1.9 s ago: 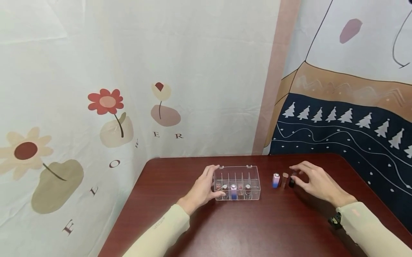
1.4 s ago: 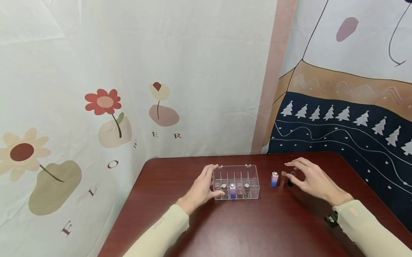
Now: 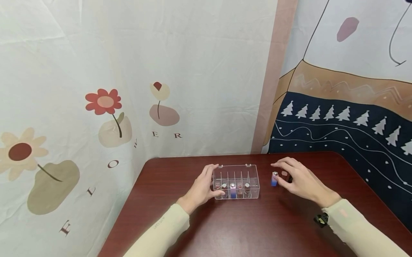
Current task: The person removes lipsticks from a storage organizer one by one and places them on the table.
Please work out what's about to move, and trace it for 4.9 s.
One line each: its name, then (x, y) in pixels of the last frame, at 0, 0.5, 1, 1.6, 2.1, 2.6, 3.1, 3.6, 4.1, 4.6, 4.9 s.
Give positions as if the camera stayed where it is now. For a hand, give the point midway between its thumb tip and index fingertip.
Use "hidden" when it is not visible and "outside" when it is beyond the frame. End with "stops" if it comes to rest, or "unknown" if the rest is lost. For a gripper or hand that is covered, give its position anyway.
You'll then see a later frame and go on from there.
right hand: (268, 173) (263, 176) (258, 180) (252, 184) (245, 186) (241, 185) (239, 186) stops

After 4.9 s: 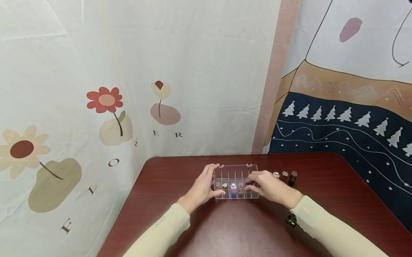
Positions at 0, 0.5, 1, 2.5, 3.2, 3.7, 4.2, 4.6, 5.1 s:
clear lipstick with silver top: (248, 188) (248, 188) (249, 184) (258, 170) (270, 166) (282, 162) (291, 162) (296, 162) (300, 168)
right hand: (240, 188) (241, 187) (243, 183) (256, 170) (269, 163) (279, 160) (289, 159) (294, 161) (297, 165)

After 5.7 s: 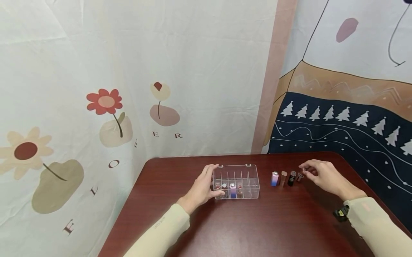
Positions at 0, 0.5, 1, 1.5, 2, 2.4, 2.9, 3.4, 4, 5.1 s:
right hand: (296, 171) (296, 174) (294, 175) (295, 173) (291, 170) (282, 170) (266, 175) (248, 179) (235, 184) (231, 186)

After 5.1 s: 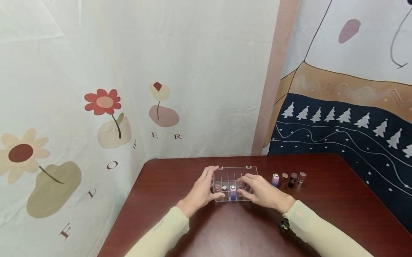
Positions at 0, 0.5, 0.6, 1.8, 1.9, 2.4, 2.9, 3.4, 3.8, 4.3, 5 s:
clear pinkish-brown lipstick: (239, 191) (240, 191) (240, 191) (241, 187) (241, 187) (244, 184) (250, 183) (257, 183) (262, 183) (268, 185) (275, 189)
right hand: (232, 188) (232, 189) (232, 189) (234, 184) (234, 184) (238, 182) (245, 180) (252, 180) (258, 179) (263, 182) (270, 186)

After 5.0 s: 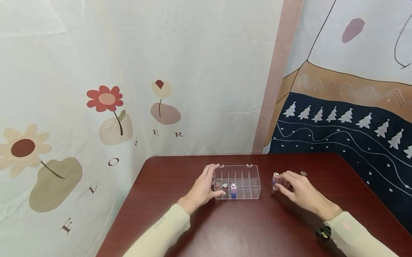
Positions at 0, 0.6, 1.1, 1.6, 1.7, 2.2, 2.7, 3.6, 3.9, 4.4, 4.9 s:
right hand: (271, 184) (271, 186) (271, 186) (272, 185) (273, 185) (273, 183) (265, 181) (237, 185) (231, 186) (226, 187) (225, 187)

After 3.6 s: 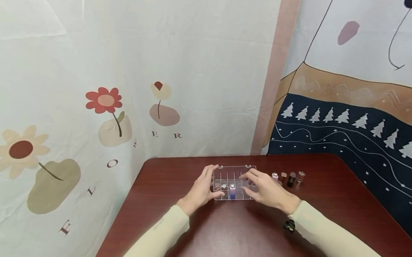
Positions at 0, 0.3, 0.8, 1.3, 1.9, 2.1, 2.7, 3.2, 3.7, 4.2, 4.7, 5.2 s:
pink and blue gradient lipstick: (232, 191) (232, 191) (232, 191) (232, 192) (232, 192) (232, 191) (232, 191) (232, 186) (237, 183) (246, 178) (252, 176) (263, 175)
right hand: (236, 185) (231, 186) (225, 188) (224, 187) (224, 188) (224, 188) (224, 186) (226, 182) (232, 179) (240, 176) (247, 173) (258, 171)

